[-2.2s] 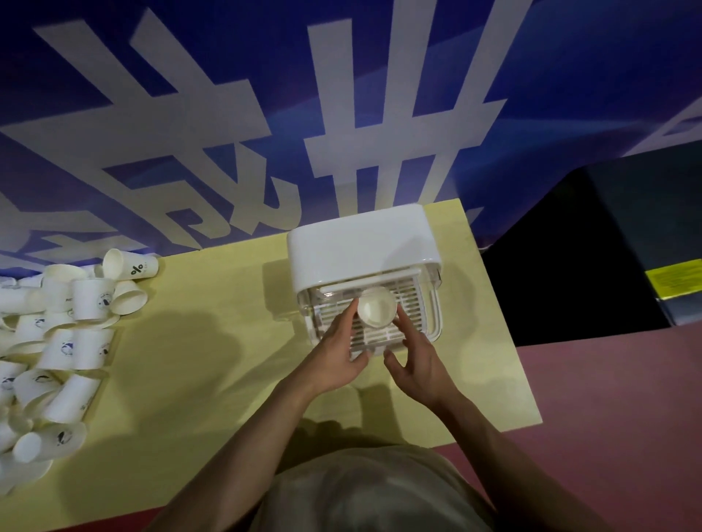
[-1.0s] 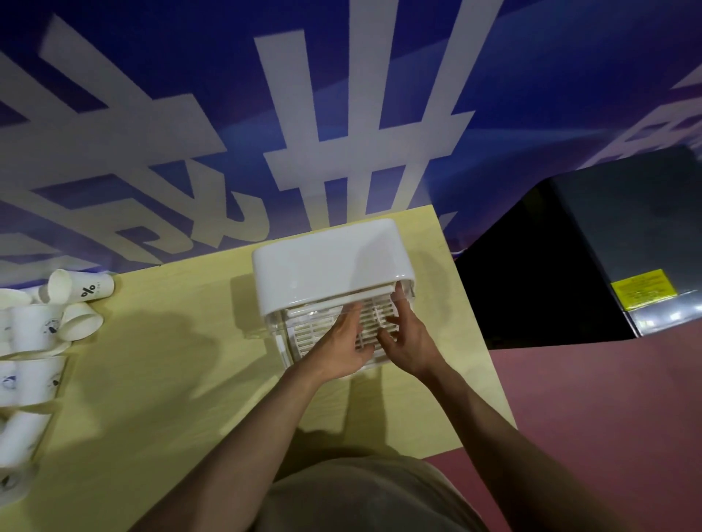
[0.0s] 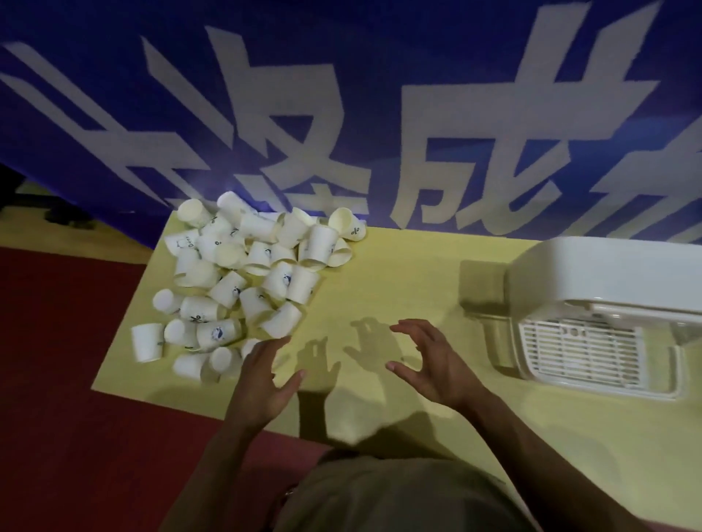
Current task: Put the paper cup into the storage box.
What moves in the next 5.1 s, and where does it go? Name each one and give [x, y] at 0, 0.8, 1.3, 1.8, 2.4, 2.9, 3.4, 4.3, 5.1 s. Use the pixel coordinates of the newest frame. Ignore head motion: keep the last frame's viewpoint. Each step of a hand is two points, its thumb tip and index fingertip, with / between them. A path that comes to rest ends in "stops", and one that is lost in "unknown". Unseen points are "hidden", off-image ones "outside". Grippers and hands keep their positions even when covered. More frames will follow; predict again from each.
white paper cup with bear drawing: [282, 320] [274, 328] [301, 329] [335, 335] [366, 347] [463, 365] [625, 386] [659, 370] [629, 359]
white paper cup with blue logo: [252, 351] [252, 351] [262, 347] [282, 357] [325, 362] [413, 362] [561, 359] [573, 355] [570, 352]
left hand: [305, 374]/[292, 339] [204, 370]/[201, 343] [258, 349]/[254, 323] [275, 362]/[281, 334] [318, 378]/[320, 343] [424, 392]/[412, 342] [574, 385]/[563, 335] [574, 376]/[561, 330] [564, 373]/[550, 328]
right hand: [388, 366]/[392, 330] [279, 332]/[267, 328] [290, 346]/[298, 316] [320, 351]/[331, 313] [353, 359]/[365, 326] [451, 378]/[465, 337] [632, 408]/[653, 365] [661, 384]/[672, 350] [628, 372]/[639, 333]

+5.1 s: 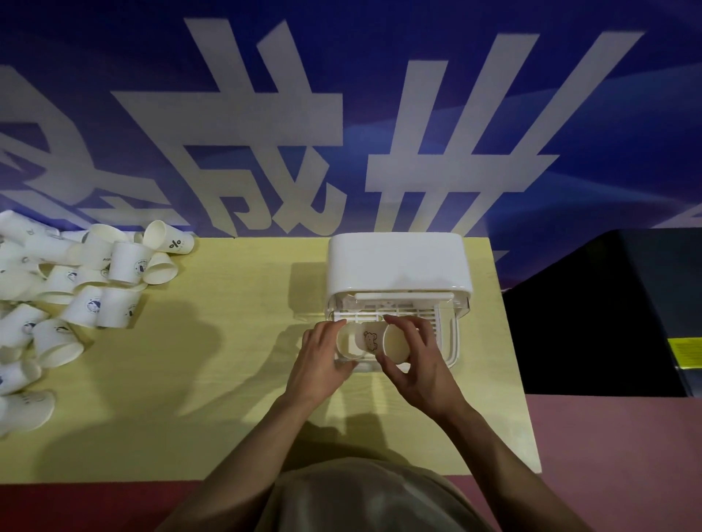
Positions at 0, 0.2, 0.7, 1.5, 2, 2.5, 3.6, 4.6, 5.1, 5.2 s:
white paper cup with bear drawing: [384, 341] [364, 339] [353, 338] [354, 339] [354, 339] [354, 339] [354, 339] [354, 339] hidden hidden
white paper cup with line drawing: [24, 412] [24, 412] [24, 412] [24, 412] [36, 404] [56, 405] [72, 366] [319, 360] [353, 333] [354, 334]
white paper cup with dark logo: [57, 342] [57, 342] [57, 342] [57, 342] [57, 342] [57, 342] [92, 327] [393, 355] [434, 365] [435, 363]
left hand: [356, 361]/[344, 321] [334, 366]/[319, 330] [290, 394]/[281, 362] [67, 409]/[47, 382] outside [8, 431]/outside [15, 393]/outside [335, 391]/[308, 345] [374, 353]/[348, 318] [373, 355]/[350, 320]
right hand: [381, 352]/[389, 316] [359, 352]/[374, 313] [341, 362]/[351, 323] [168, 377]/[178, 342] [52, 377]/[68, 346] [33, 373]/[36, 340] [73, 344]/[79, 316] [389, 374]/[413, 341] [437, 384]/[445, 348] [438, 381]/[446, 346]

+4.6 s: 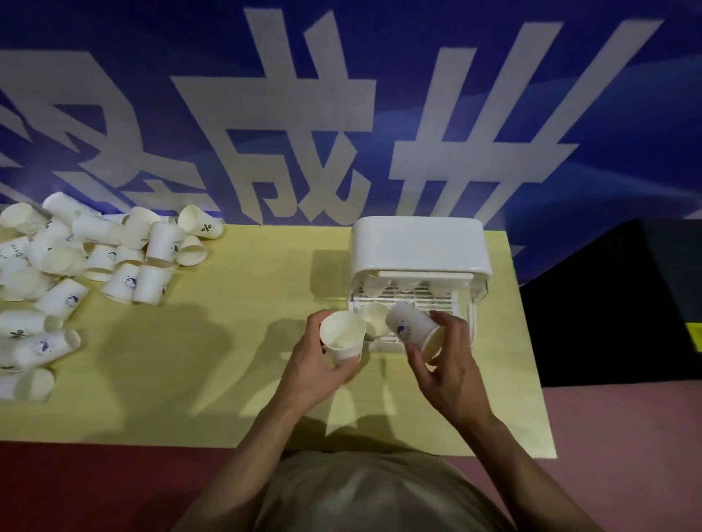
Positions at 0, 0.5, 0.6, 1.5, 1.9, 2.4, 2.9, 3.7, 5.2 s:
white paper cup with line drawing: [342, 335] [378, 312] [379, 314] [384, 313] [378, 316] hidden hidden hidden hidden
white paper cup with dark logo: [415, 328] [454, 341] [454, 340] [435, 323] [410, 311] [383, 310] [379, 319] stops
white paper cup: [26, 385] [26, 385] [26, 385] [26, 385] [26, 385] [26, 385] [26, 385] [26, 385] outside
left hand: [360, 359]/[335, 315] [395, 329]/[371, 295] [394, 332]/[372, 298] [397, 329]/[374, 297] [394, 330]/[371, 297] [370, 338]/[350, 301] [313, 366]/[290, 329] [17, 400]/outside outside
right hand: [412, 344]/[435, 314] [457, 357]/[465, 324] [458, 355]/[465, 322] [440, 336]/[445, 303] [410, 321]/[421, 289] [378, 319]/[385, 289] [366, 325]/[375, 301] [130, 359]/[134, 336] [55, 366]/[39, 347]

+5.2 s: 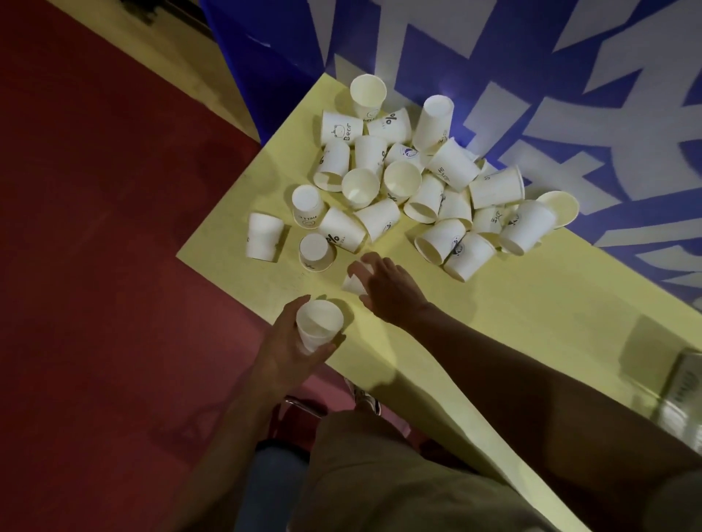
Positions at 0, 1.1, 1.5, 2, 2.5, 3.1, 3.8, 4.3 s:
white paper cup: [319, 325] [692, 500] outside outside outside outside hidden hidden
white paper cup with blue logo: [358, 281] outside outside outside outside outside outside outside
left hand: [338, 347]/[311, 300] outside outside outside outside outside outside [671, 503]/[680, 463]
right hand: [364, 300]/[355, 270] outside outside outside outside outside outside outside

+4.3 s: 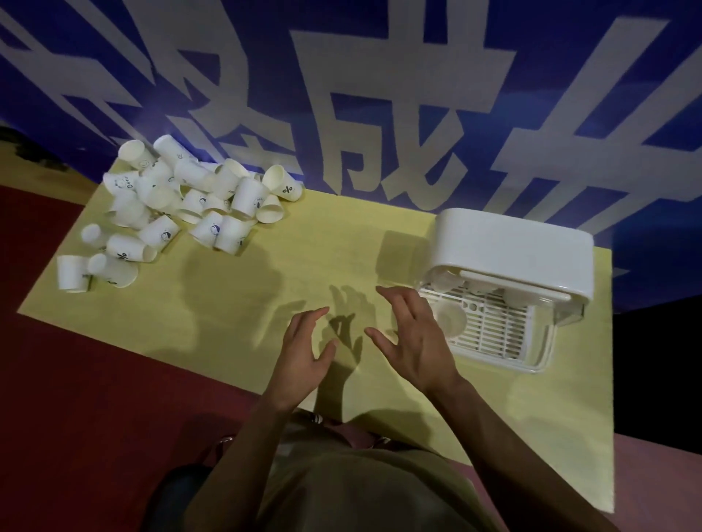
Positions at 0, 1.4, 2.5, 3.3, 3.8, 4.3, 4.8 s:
white paper cup with small print: [233, 234] [228, 228] [257, 256] [440, 318] [446, 323] [451, 314] [443, 311]
white paper cup with blue logo: [248, 197] [250, 202] [284, 255] [497, 367] [517, 359] [506, 329] [476, 319]
left hand: [333, 342]/[329, 309] [217, 234]/[217, 217] [251, 269]/[246, 251] [435, 338]/[444, 295] [449, 342]/[454, 301] [455, 336]/[457, 293] [434, 334]/[431, 293]
right hand: [367, 327]/[380, 288] [244, 206]/[261, 190] [286, 267]/[305, 247] [487, 377]/[512, 350] [507, 369]/[530, 343] [497, 344]/[516, 317] [462, 332]/[475, 302]

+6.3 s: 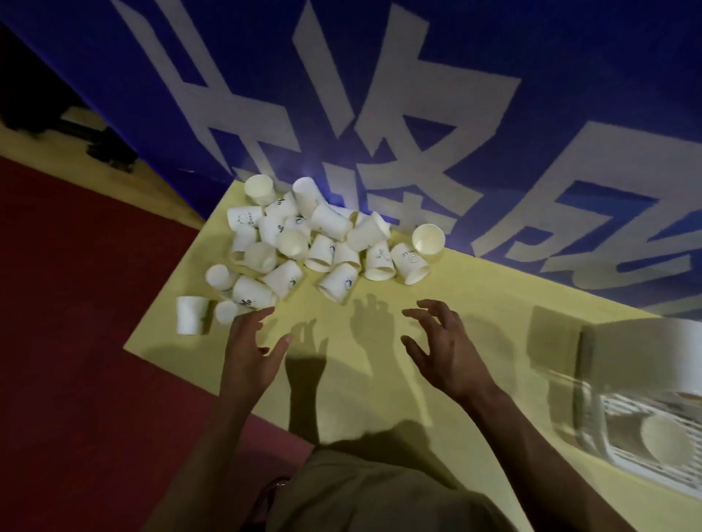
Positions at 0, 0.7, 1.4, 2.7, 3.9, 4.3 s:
white paper cup with blue logo: [338, 282] [332, 285] [338, 313] [390, 327] [509, 395] [660, 462]
white paper cup with dark logo: [283, 279] [283, 279] [283, 279] [302, 282] [451, 366] [590, 441]
left hand: [289, 340]/[273, 311] [247, 321]/[238, 296] [278, 321]/[272, 294] [315, 314]/[307, 298] [459, 381]/[443, 372] [629, 474]/[632, 435]
right hand: [406, 342]/[408, 314] [342, 284]/[323, 272] [347, 327]/[329, 292] [383, 348]/[388, 304] [495, 414]/[523, 370] [668, 494]/outside

